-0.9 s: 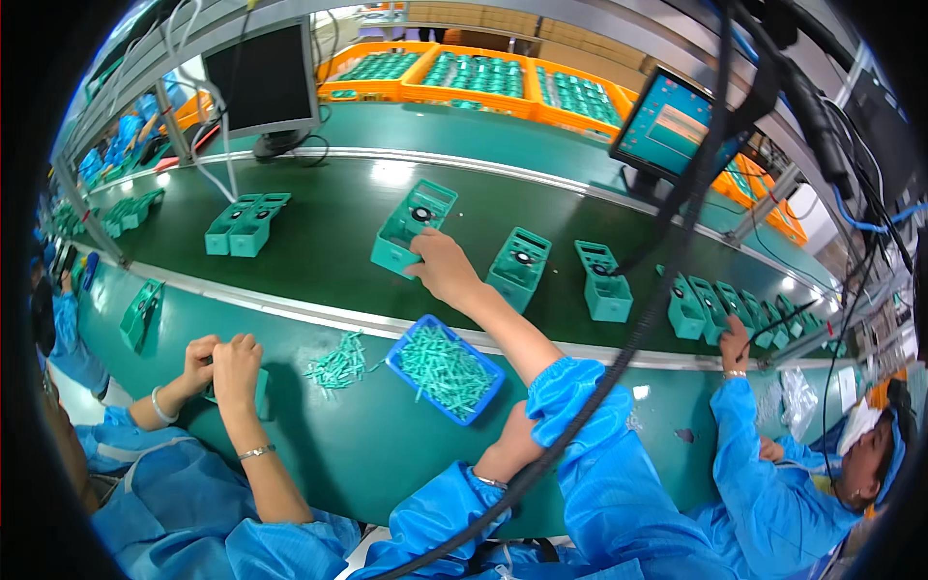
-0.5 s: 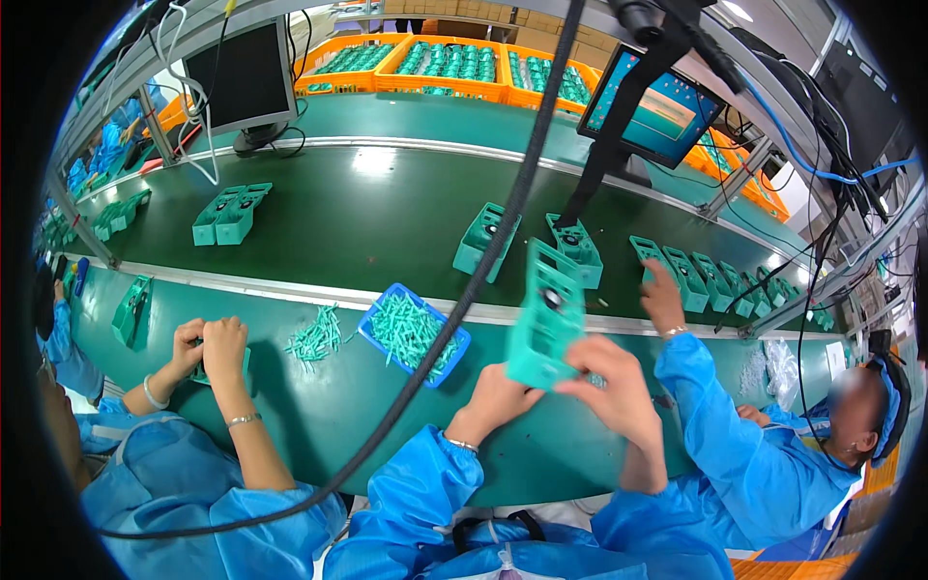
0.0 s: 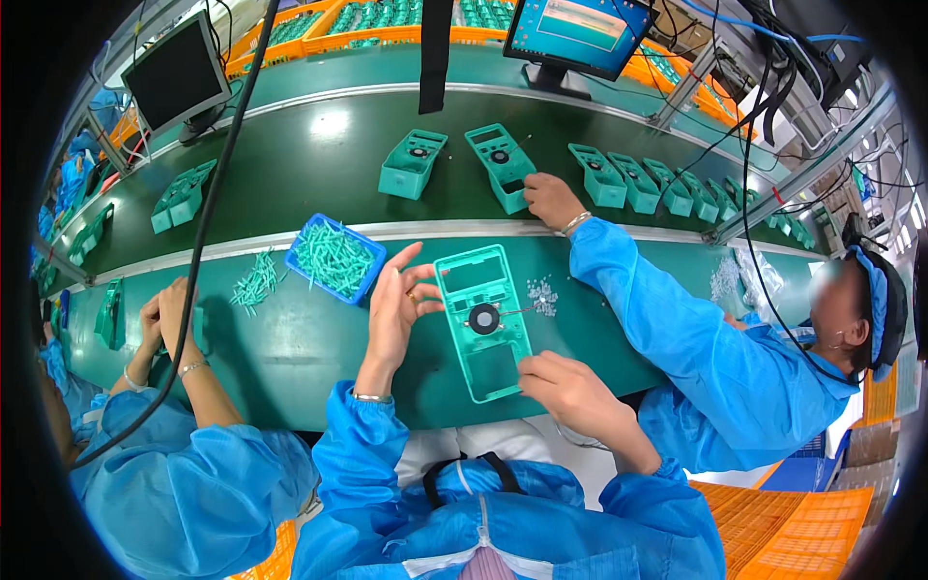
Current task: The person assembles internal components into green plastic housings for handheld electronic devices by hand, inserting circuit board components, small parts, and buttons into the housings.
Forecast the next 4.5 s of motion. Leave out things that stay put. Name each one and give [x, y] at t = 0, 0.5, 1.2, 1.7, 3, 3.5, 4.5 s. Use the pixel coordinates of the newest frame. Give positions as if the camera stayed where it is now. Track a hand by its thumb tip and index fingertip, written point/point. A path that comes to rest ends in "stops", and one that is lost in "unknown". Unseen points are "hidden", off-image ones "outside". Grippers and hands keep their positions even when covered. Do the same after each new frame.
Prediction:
green plastic housing with black speaker: [484, 322] [443, 346] [463, 345] [445, 386] [450, 364] [431, 361] [433, 361]
left hand: [393, 267]/[418, 245] [401, 322]/[397, 289] [424, 362]/[405, 335] [398, 417]/[371, 377] [422, 378]/[394, 348] [401, 373]/[378, 346] [387, 375]/[383, 349]
right hand: [533, 397]/[531, 388] [512, 409]/[507, 402] [508, 393]/[507, 384] [506, 380]/[495, 374] [520, 333]/[512, 316] [508, 330]/[503, 320] [557, 384]/[562, 377]

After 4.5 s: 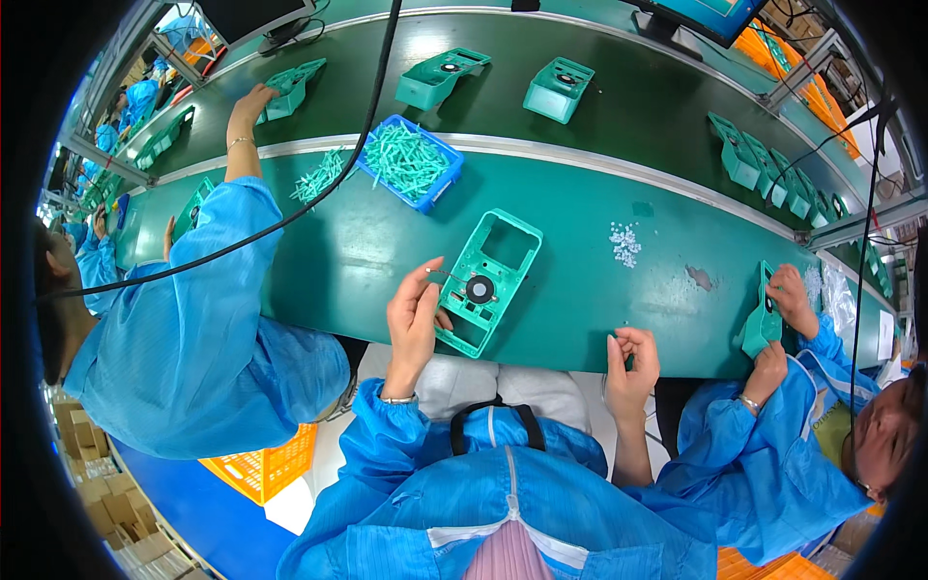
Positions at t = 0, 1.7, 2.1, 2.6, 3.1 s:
green plastic housing with black speaker: [486, 283] [518, 270] [518, 270] [517, 276] [524, 297]
left hand: [434, 288]/[436, 260] [474, 291]/[467, 251] [452, 278]/[447, 239] [474, 277]/[479, 273] [501, 337]/[491, 315]
right hand: [609, 339]/[616, 333] [645, 270]/[642, 263] [608, 309]/[609, 306] [545, 355]/[546, 348] [565, 291]/[567, 291]

